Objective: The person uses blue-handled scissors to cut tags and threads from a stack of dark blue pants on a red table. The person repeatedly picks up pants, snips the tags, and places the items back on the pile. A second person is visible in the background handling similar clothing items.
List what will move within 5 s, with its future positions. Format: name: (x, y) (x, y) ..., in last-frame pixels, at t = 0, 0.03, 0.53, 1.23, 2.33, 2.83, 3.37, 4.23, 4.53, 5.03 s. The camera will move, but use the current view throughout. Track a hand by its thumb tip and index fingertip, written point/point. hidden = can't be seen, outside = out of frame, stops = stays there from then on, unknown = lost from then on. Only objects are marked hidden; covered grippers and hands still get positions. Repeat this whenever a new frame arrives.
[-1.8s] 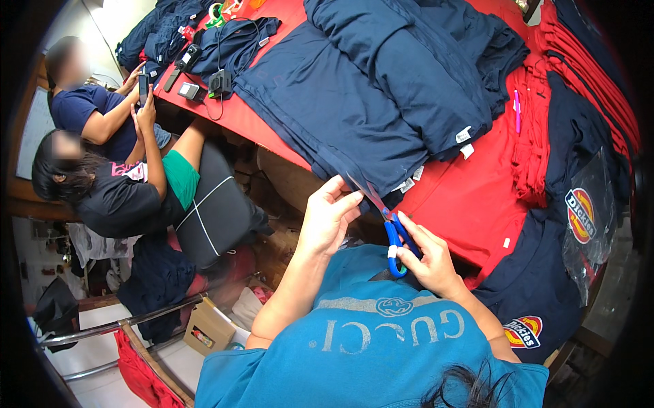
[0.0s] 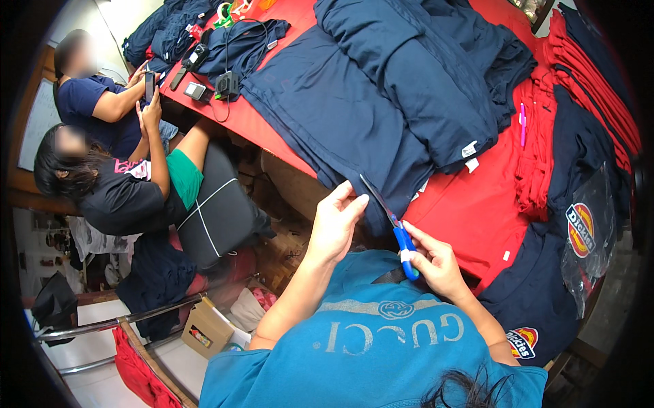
blue-handled scissors: (398, 226) (398, 226) (393, 214) (384, 194) (363, 176) (369, 182) (362, 170) (359, 127) (347, 134) (352, 140)
dark blue pants: (335, 120) (336, 120) (333, 116) (327, 103) (318, 97) stops
left hand: (367, 200)/(366, 178) (368, 201)/(368, 178) (367, 194)/(367, 169) (359, 178)/(357, 154) (328, 153)/(331, 141) (332, 154)/(334, 142) (332, 152)/(330, 134) (331, 155)/(331, 137) (333, 152)/(336, 145) (338, 148)/(341, 143)
right hand: (407, 256)/(405, 225) (406, 256)/(404, 223) (404, 241)/(401, 210) (397, 220)/(391, 192) (372, 206)/(374, 169) (379, 210)/(377, 178) (373, 194)/(370, 167) (355, 157)/(365, 123) (345, 157)/(351, 130) (350, 163)/(355, 135)

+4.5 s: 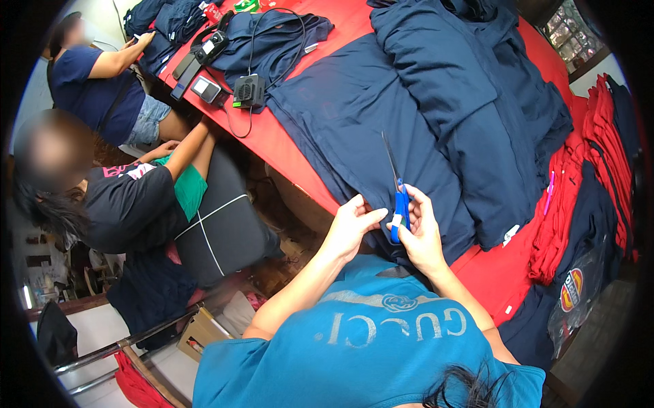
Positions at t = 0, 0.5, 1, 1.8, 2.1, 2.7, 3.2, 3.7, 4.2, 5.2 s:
blue-handled scissors: (401, 194) (403, 200) (405, 186) (417, 180) (420, 216) (417, 230) (418, 205) (409, 187) (399, 208) (424, 239)
left hand: (381, 210)/(383, 198) (387, 207)/(387, 196) (393, 209)/(390, 196) (387, 199)/(388, 191) (371, 196)/(372, 181) (379, 196)/(378, 181) (384, 205)/(382, 186) (367, 177)/(373, 171) (302, 96)/(313, 97) (311, 68)/(304, 64)
right hand: (396, 222)/(404, 189) (398, 227)/(406, 194) (399, 219)/(411, 181) (411, 202)/(418, 173) (424, 246)/(431, 210) (427, 255)/(426, 223) (418, 240)/(424, 202) (405, 216)/(410, 181) (414, 230)/(408, 202) (442, 257)/(430, 228)

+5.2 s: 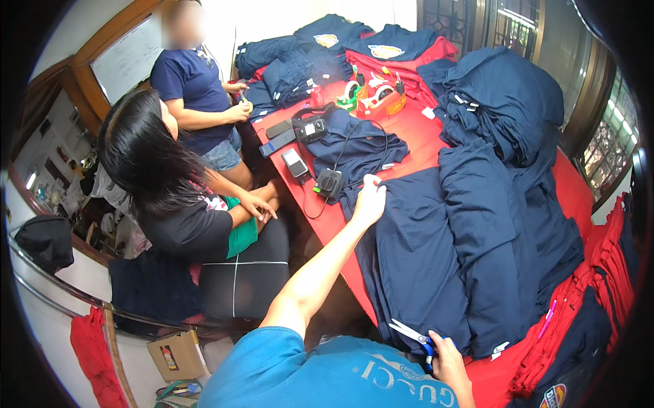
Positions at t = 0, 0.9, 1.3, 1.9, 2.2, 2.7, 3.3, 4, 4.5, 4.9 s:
blue-handled scissors: (426, 343) (402, 338) (432, 332) (445, 362) (452, 368) (438, 387) (436, 388) (432, 387) (433, 386) (434, 381)
dark blue pants: (414, 250) (407, 260) (406, 264) (411, 279) (418, 287) (422, 292) (427, 301) stops
left hand: (382, 185)/(378, 180) (396, 329)/(391, 318) (394, 311)/(381, 313) (417, 336)/(414, 339) (406, 336)/(421, 330) (420, 365)/(427, 350) (418, 363)/(425, 355) (422, 365)/(428, 354) (425, 366)/(431, 353) (426, 370)/(431, 354)
right hand: (437, 360)/(434, 334) (409, 352)/(402, 331) (426, 352)/(439, 331) (440, 381)/(448, 357) (444, 387)/(455, 363) outside/(446, 385) (430, 407)/(446, 387) (431, 407)/(441, 384) (432, 406)/(438, 385) (434, 401)/(440, 379)

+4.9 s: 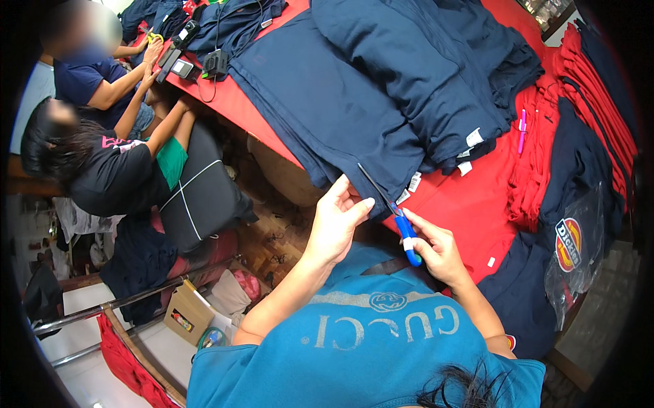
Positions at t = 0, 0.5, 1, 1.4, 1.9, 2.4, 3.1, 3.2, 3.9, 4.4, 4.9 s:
blue-handled scissors: (399, 216) (396, 213) (395, 216) (386, 205) (378, 194) (368, 183) (362, 170) (357, 168) (350, 128) (393, 176) (501, 146)
dark blue pants: (327, 104) (327, 104) (326, 105) (326, 102) (324, 97) (321, 94) (321, 91) (322, 90) (317, 92) (330, 107) (342, 94)
left hand: (372, 198)/(372, 176) (371, 197)/(367, 170) (369, 196)/(367, 175) (364, 191)/(364, 171) (353, 180)/(353, 158) (342, 160)/(342, 146) (326, 141)/(326, 124) (321, 138)/(321, 121) (310, 111)/(315, 116) (246, 53)/(236, 44) outside
right hand: (410, 244)/(406, 212) (403, 245)/(405, 207) (405, 244)/(401, 216) (397, 232)/(395, 201) (387, 224)/(387, 190) (378, 211)/(378, 179) (371, 194)/(368, 169) (366, 194)/(365, 165) (351, 155)/(355, 129) (393, 203)/(396, 166) (485, 153)/(501, 132)

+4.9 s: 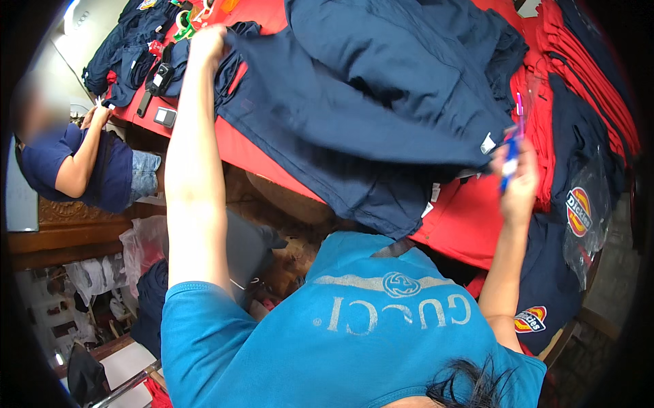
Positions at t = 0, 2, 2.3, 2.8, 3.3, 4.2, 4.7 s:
blue-handled scissors: (512, 148) (509, 113) (509, 152) (449, 287) (410, 245) (415, 242) (415, 247)
dark blue pants: (347, 117) (394, 76) stops
dark blue pants: (332, 182) (347, 141) (354, 138) (342, 145) (335, 146) (345, 155) (349, 159)
left hand: (224, 25)/(224, 25) (358, 188)/(360, 185) (370, 189)/(374, 182) (371, 204)/(379, 192) (380, 214)/(366, 184) (389, 221)/(378, 194) (391, 230)/(391, 211)
right hand: (499, 158)/(509, 133) (508, 128)/(516, 111) (507, 171)/(515, 151) (448, 309)/(452, 281) (413, 272)/(422, 242) (423, 269)/(422, 241) (424, 274)/(425, 242)

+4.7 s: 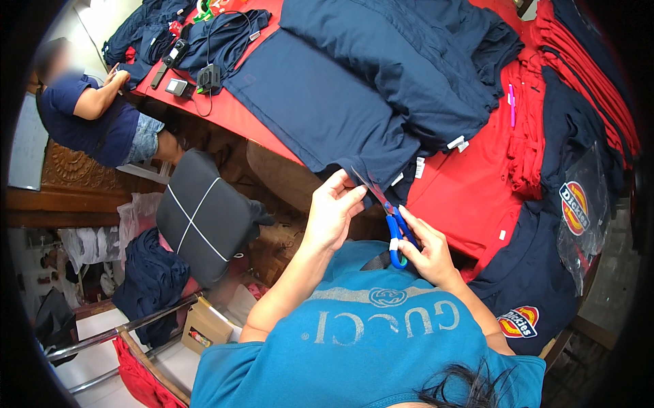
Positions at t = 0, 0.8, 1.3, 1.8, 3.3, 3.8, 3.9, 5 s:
blue-handled scissors: (391, 213) (397, 207) (392, 201) (389, 195) (362, 171) (351, 160) (349, 161) (346, 110)
dark blue pants: (322, 110) (325, 105) (321, 106) (322, 104) (306, 99) (304, 95) (305, 95) (291, 85)
left hand: (363, 187)/(364, 170) (371, 187)/(367, 164) (374, 192)/(363, 164) (366, 184)/(361, 159) (327, 151)/(323, 130) (314, 140)/(314, 122) (310, 138)/(311, 121) (312, 132)/(310, 115)
right hand: (400, 243)/(402, 209) (407, 235)/(402, 203) (406, 226)/(401, 196) (402, 220)/(396, 190) (373, 196)/(368, 169) (360, 185)/(358, 158) (359, 185)/(357, 157) (352, 134)/(351, 111)

